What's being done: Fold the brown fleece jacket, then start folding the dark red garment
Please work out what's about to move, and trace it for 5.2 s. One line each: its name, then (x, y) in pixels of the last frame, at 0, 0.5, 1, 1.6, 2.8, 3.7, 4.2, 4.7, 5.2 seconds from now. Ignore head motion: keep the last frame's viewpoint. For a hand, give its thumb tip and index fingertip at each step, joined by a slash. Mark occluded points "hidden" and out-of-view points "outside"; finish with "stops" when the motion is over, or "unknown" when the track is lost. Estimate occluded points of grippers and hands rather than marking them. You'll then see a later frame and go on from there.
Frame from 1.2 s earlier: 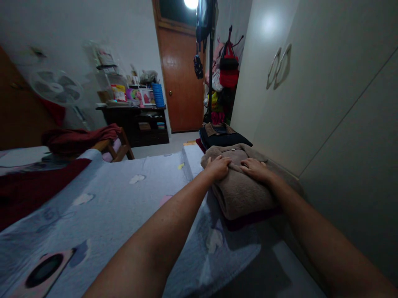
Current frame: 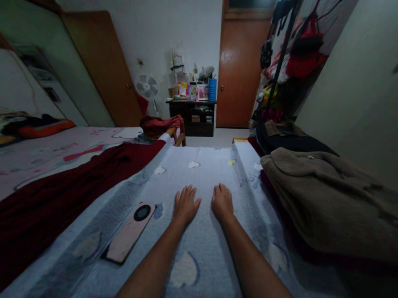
dark red buttoned garment: (72, 190) (72, 190) (72, 190) (72, 190) (72, 199) (77, 197) (119, 187) (121, 188) (131, 181)
left hand: (199, 199)/(195, 189) (197, 201)/(196, 191) (197, 202)/(196, 193) (159, 188)/(163, 180) (183, 190)/(189, 189) (174, 190)/(180, 187) (212, 194)/(214, 191) (174, 214)/(185, 193) (173, 196)/(179, 186)
right hand: (216, 193)/(214, 187) (215, 193)/(214, 188) (214, 193)/(214, 189) (215, 193)/(214, 189) (215, 193)/(214, 189) (215, 193)/(214, 189) (210, 197)/(208, 187) (214, 194)/(211, 190) (215, 193)/(219, 180)

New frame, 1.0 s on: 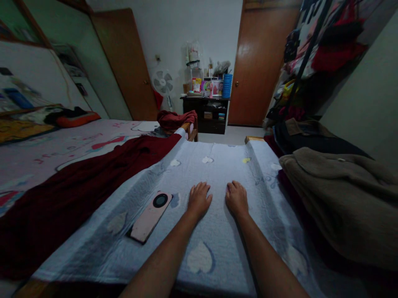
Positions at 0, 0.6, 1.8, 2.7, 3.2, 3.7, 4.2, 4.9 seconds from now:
dark red buttoned garment: (84, 186) (84, 186) (108, 179) (113, 177) (146, 173) (149, 174) (158, 168) (169, 162)
left hand: (210, 196)/(210, 187) (177, 179)/(180, 172) (199, 182)/(204, 183) (191, 182)/(196, 179) (228, 189)/(229, 187) (192, 204)/(202, 185) (190, 187)/(196, 178) (190, 185)/(198, 169)
right hand: (228, 189)/(227, 185) (229, 189)/(227, 185) (229, 189)/(228, 185) (229, 189)/(227, 185) (224, 192)/(223, 182) (229, 189)/(226, 185) (230, 189)/(234, 176) (239, 184)/(237, 179)

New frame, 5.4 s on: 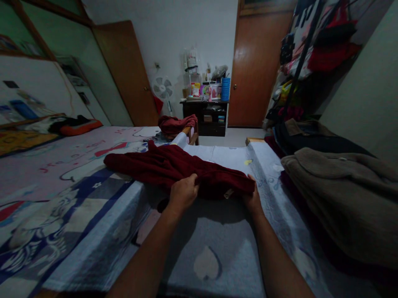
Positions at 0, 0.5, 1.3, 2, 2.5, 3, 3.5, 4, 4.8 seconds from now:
dark red buttoned garment: (177, 170) (189, 181) (199, 184) (213, 189) (218, 174) (217, 174) (219, 167) (214, 171) (225, 182)
left hand: (198, 183)/(197, 181) (219, 184)/(221, 178) (237, 220)/(235, 184) (220, 188)/(224, 178) (204, 156)/(193, 152) (209, 206)/(204, 181) (190, 168)/(181, 157) (203, 202)/(198, 185) (177, 183)/(181, 178)
right hand: (240, 187)/(245, 176) (259, 183)/(256, 177) (251, 203)/(259, 181) (266, 192)/(268, 177) (248, 170)/(259, 154) (242, 190)/(250, 183) (254, 154)/(258, 153) unknown

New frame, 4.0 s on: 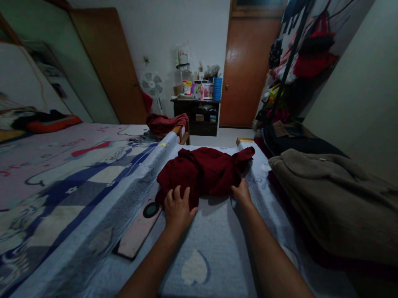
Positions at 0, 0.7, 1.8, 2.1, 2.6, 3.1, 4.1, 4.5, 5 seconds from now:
dark red buttoned garment: (204, 172) (214, 184) (202, 189) (204, 192) (203, 200) (206, 200) (210, 204) (204, 202) (203, 201)
left hand: (192, 204)/(188, 187) (165, 185)/(169, 180) (214, 224)/(219, 221) (228, 240)/(235, 235) (207, 194)/(208, 188) (205, 204)/(206, 189) (200, 184)/(199, 176) (196, 182)/(196, 176) (199, 176)/(203, 173)

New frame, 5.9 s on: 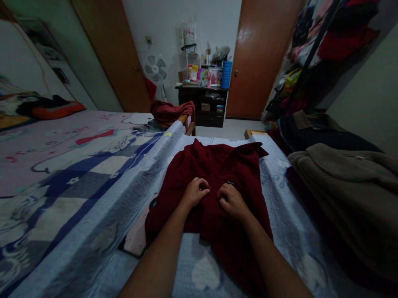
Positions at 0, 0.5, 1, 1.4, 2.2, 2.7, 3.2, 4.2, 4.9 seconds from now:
left hand: (209, 190)/(208, 188) (205, 181)/(203, 177) (206, 183)/(205, 180) (207, 182)/(205, 182) (215, 184)/(216, 184) (216, 183)/(215, 183) (216, 182)/(213, 183) (215, 185)/(216, 184) (215, 185)/(217, 185)
right hand: (223, 200)/(219, 199) (220, 189)/(212, 186) (218, 191)/(211, 190) (230, 182)/(232, 181) (220, 185)/(218, 185) (217, 186)/(214, 184) (217, 185)/(213, 182) (219, 185)/(214, 184) (221, 185)/(217, 183)

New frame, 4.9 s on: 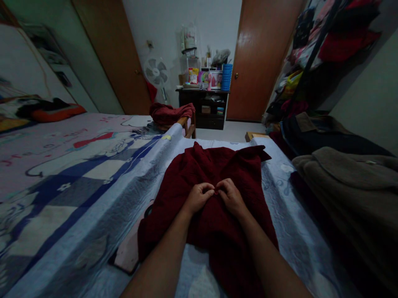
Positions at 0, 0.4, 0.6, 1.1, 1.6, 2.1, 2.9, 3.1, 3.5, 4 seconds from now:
left hand: (215, 191)/(216, 191) (213, 191)/(213, 192) (214, 190)/(214, 193) (213, 192)/(218, 187) (217, 196)/(221, 188) (221, 200)/(225, 191) (213, 189)/(217, 189) (211, 193)/(215, 192) (213, 190)/(216, 190) (216, 187)/(219, 184)
right hand: (220, 191)/(217, 189) (217, 194)/(217, 192) (216, 195)/(217, 193) (220, 188)/(218, 188) (225, 176)/(219, 176) (233, 173)/(228, 173) (225, 193)/(220, 190) (226, 191)/(220, 189) (225, 189)/(219, 188) (222, 191)/(217, 190)

